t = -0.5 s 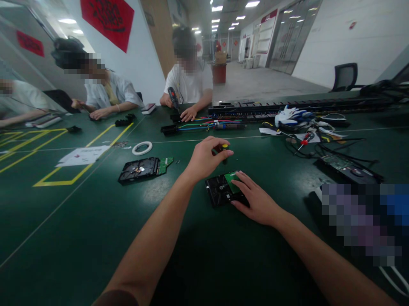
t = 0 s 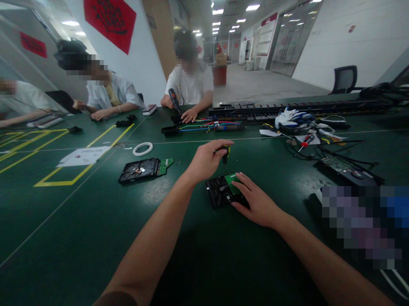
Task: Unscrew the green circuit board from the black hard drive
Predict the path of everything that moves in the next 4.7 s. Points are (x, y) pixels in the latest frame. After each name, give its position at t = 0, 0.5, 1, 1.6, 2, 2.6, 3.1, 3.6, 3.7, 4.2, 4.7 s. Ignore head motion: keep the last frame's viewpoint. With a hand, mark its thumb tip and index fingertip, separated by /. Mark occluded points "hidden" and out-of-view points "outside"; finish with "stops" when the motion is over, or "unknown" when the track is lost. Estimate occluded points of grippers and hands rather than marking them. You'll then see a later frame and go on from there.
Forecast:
left hand: (224, 150)/(235, 144) (234, 155)/(229, 148) (232, 153)/(230, 146) (225, 152)/(233, 142) (232, 154)/(233, 145) (232, 152)/(231, 147) (224, 149)/(234, 142) (233, 154)/(230, 148) (234, 155)/(228, 149) (233, 154)/(234, 147) (229, 153)/(237, 145)

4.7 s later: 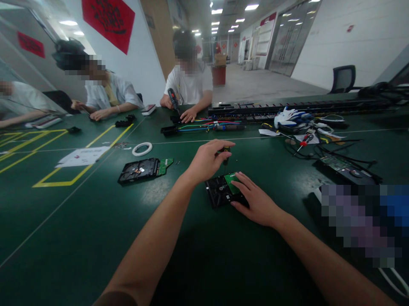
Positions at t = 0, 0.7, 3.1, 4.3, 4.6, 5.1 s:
right hand: (234, 202)/(231, 183) (234, 202)/(231, 182) (259, 234)/(251, 221) (237, 190)/(234, 180) stops

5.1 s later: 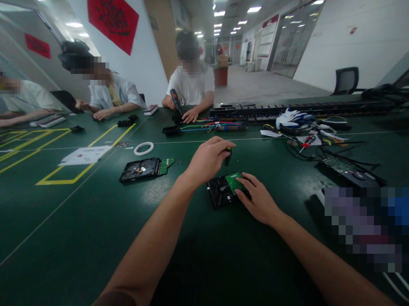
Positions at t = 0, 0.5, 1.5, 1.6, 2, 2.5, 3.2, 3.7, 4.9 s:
left hand: (227, 152)/(237, 146) (230, 148)/(234, 146) (228, 150)/(236, 146) (226, 150)/(236, 146) (232, 153)/(228, 149) (229, 151)/(235, 144) (234, 153)/(231, 149) (231, 152)/(234, 145) (233, 153)/(234, 149)

